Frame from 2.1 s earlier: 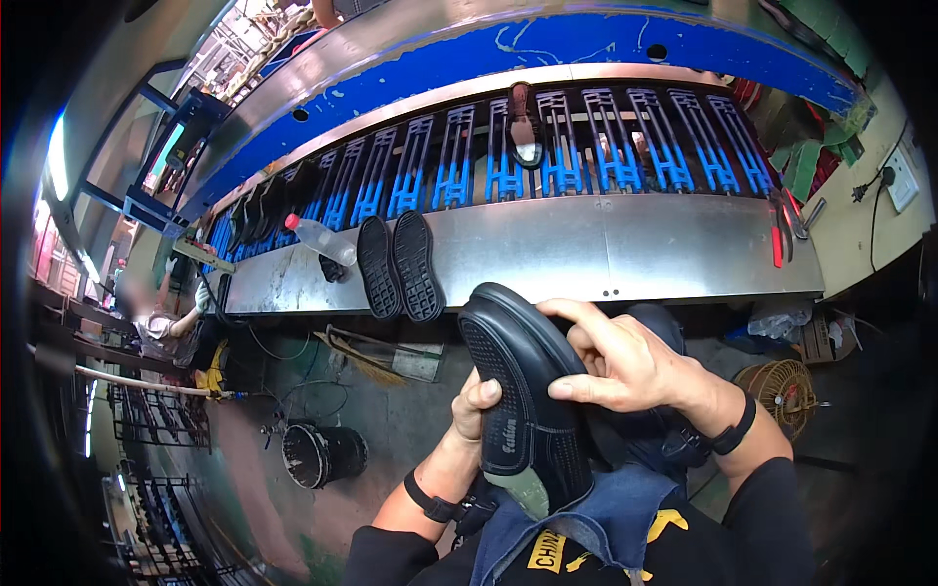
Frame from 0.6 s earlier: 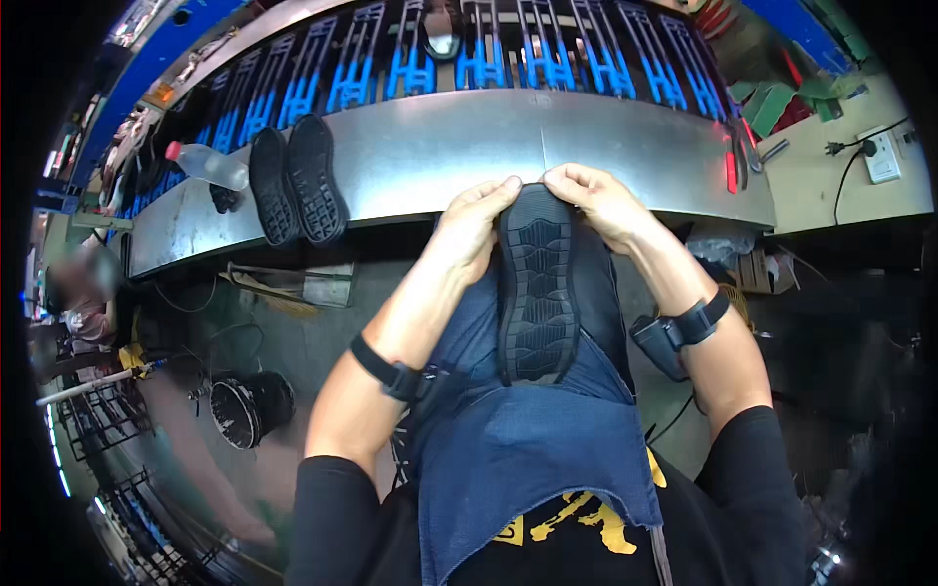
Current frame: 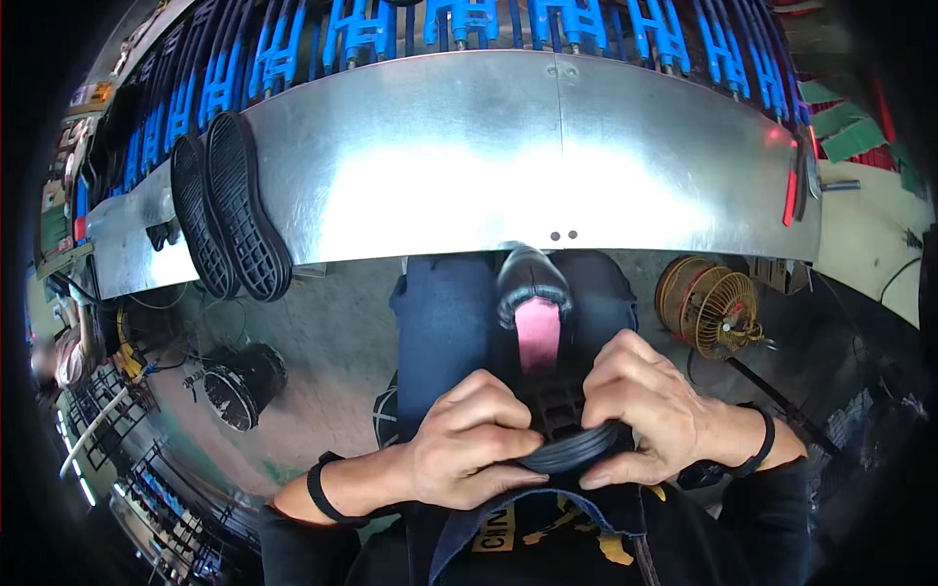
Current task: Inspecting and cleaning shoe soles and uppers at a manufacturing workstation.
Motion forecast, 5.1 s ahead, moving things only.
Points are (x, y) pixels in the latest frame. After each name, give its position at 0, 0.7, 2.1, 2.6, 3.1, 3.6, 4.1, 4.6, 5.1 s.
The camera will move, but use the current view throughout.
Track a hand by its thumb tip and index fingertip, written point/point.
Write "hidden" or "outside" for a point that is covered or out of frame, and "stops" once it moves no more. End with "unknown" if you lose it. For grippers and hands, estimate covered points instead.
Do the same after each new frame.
black loafer with sole on green last: (542, 359) (561, 359) (544, 448) (468, 412) (587, 368) (326, 122) (221, 33) stops
black shoe upper on green last: outside outside outside outside outside (560, 18) (759, 196) (735, 196) (722, 241)
left hand: (538, 480)/(538, 444) (526, 419)/(539, 369) (557, 375)/(523, 284) (369, 308)/(421, 280) (572, 384)/(573, 284) (254, 38)/(247, 31) unknown
right hand: (580, 467)/(594, 420) (595, 398)/(569, 296) (557, 375)/(556, 288) (605, 407)/(596, 352) (729, 258)/(673, 248) (313, 24)/(330, 1) (699, 199)/(657, 121) (636, 230)/(683, 191) (639, 236)/(688, 197)

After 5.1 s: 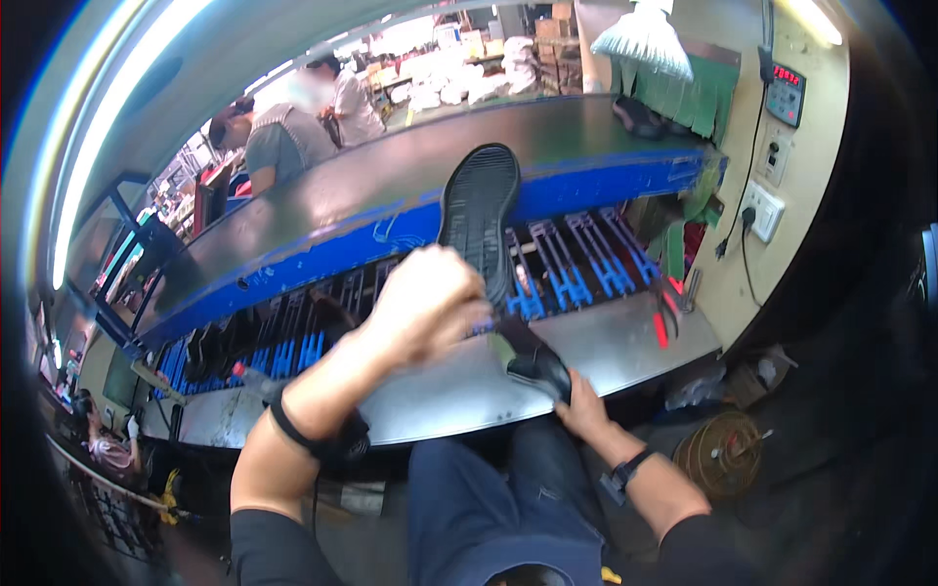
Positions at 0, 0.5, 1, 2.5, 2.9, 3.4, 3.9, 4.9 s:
black shoe upper on green last: (532, 360) (549, 475) (576, 476) (475, 521) (500, 510) (545, 493) (404, 483) (415, 507)
black rubber sole: (478, 220) (440, 493) (397, 494) (433, 503) (463, 486) (489, 451) (425, 436) (434, 475)
left hand: (478, 317)/(474, 299) (420, 470)/(401, 458) (336, 444)/(391, 438) (450, 537)/(449, 485) (497, 539)/(449, 464) (483, 507)/(474, 439) (388, 466)/(426, 440) (418, 474)/(401, 426)
right hand: (558, 404)/(572, 368) (556, 405)/(544, 389) (612, 450)/(572, 466) (533, 519)/(501, 526) (554, 488)/(508, 498) (568, 452)/(517, 462) (459, 521)/(468, 478) (441, 484)/(424, 451)

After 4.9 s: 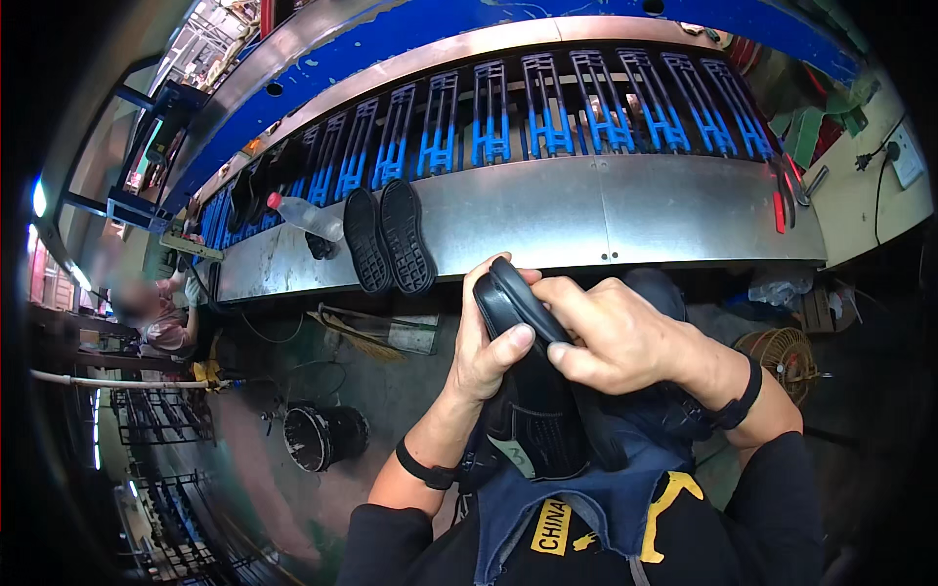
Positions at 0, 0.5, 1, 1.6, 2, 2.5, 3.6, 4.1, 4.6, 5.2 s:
black shoe upper on green last: (528, 388) (538, 363) (584, 334) (589, 320) (591, 328) (610, 373) (581, 360) (579, 364) (656, 345) hidden
black rubber sole: (554, 337) (570, 322) (583, 332) (593, 373) (586, 277) (599, 299) (567, 290) (569, 263) (656, 306) hidden
left hand: (527, 331)/(503, 255) (507, 278)/(555, 283) (546, 244)/(572, 247) (586, 448)/(588, 437) (582, 290)/(575, 276) (578, 319)/(578, 292) (570, 354)/(519, 277) (578, 299)/(541, 255) (595, 383)/(577, 342) (526, 157)/(489, 145)
right hand: (559, 350)/(542, 298) (598, 419)/(566, 389) (600, 238)/(584, 247) (628, 439)/(632, 426) (601, 290)/(607, 266) (610, 296)/(589, 262) (578, 341)/(577, 254) (581, 299)/(593, 254) (738, 298)/(703, 301) (667, 202)/(671, 189)

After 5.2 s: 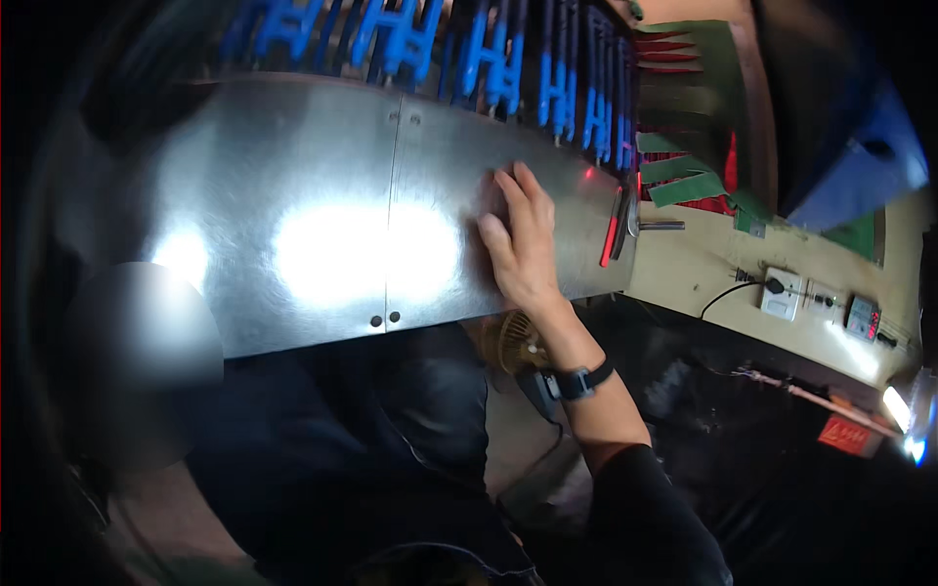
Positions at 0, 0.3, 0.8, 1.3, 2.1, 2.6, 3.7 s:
left hand: (265, 66)/(208, 24) (402, 104)/(356, 55) (463, 161)/(435, 59) unknown
right hand: (497, 216)/(501, 183) (482, 238)/(504, 182) (485, 217)/(502, 168) (395, 97)/(371, 87) (275, 272)/(265, 248) (376, 154)/(298, 158) (651, 359)/(625, 315)

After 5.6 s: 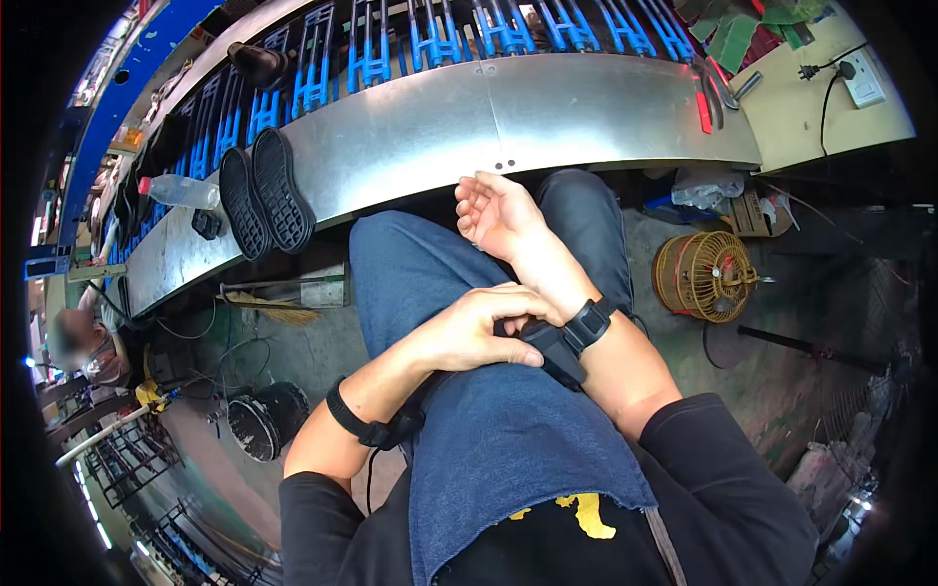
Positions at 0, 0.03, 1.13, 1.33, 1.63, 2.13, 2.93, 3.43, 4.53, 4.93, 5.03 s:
left hand: (538, 364)/(558, 319) (538, 367)/(559, 321) (525, 382)/(547, 337) (528, 396)/(546, 350) (547, 390)/(577, 323) (574, 341)/(558, 263) (224, 222)/(210, 221) (314, 206)/(330, 197) (239, 168)/(296, 113) (244, 163)/(300, 109) (242, 168)/(289, 119)
right hand: (480, 171)/(466, 183) (479, 172)/(465, 184) (443, 199)/(433, 209) (451, 203)/(438, 212) (491, 182)/(481, 189) (513, 132)/(501, 137) (502, 132)/(491, 134) (324, 255)/(287, 208) (430, 327)/(428, 321) (436, 388)/(420, 333) (446, 396)/(421, 324)

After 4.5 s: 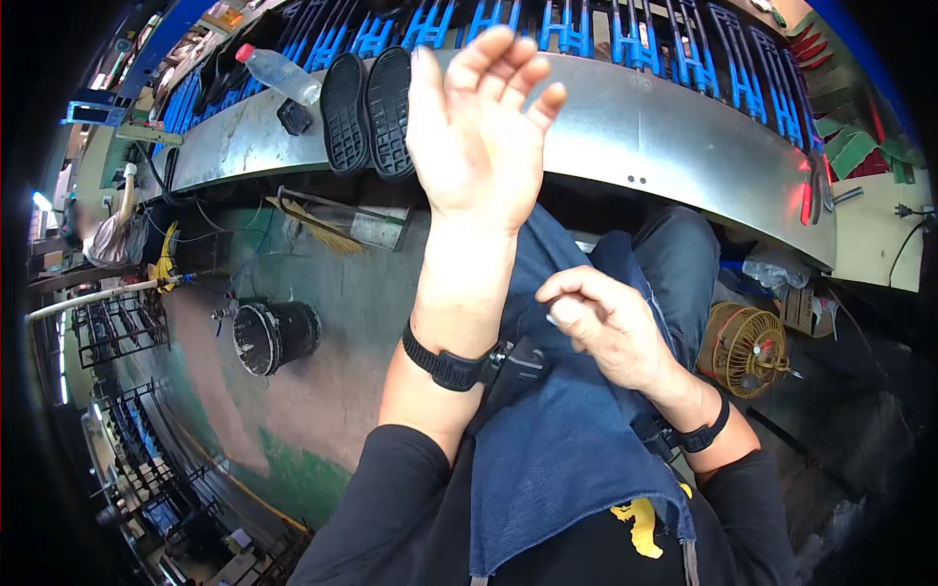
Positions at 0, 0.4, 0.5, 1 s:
left hand: (404, 60)/(500, 36) (427, 56)/(504, 34) (410, 62)/(477, 39) (406, 46)/(451, 28)
right hand: (550, 313)/(542, 305) (523, 374)/(530, 314) (526, 386)/(537, 305) (523, 357)/(546, 266)

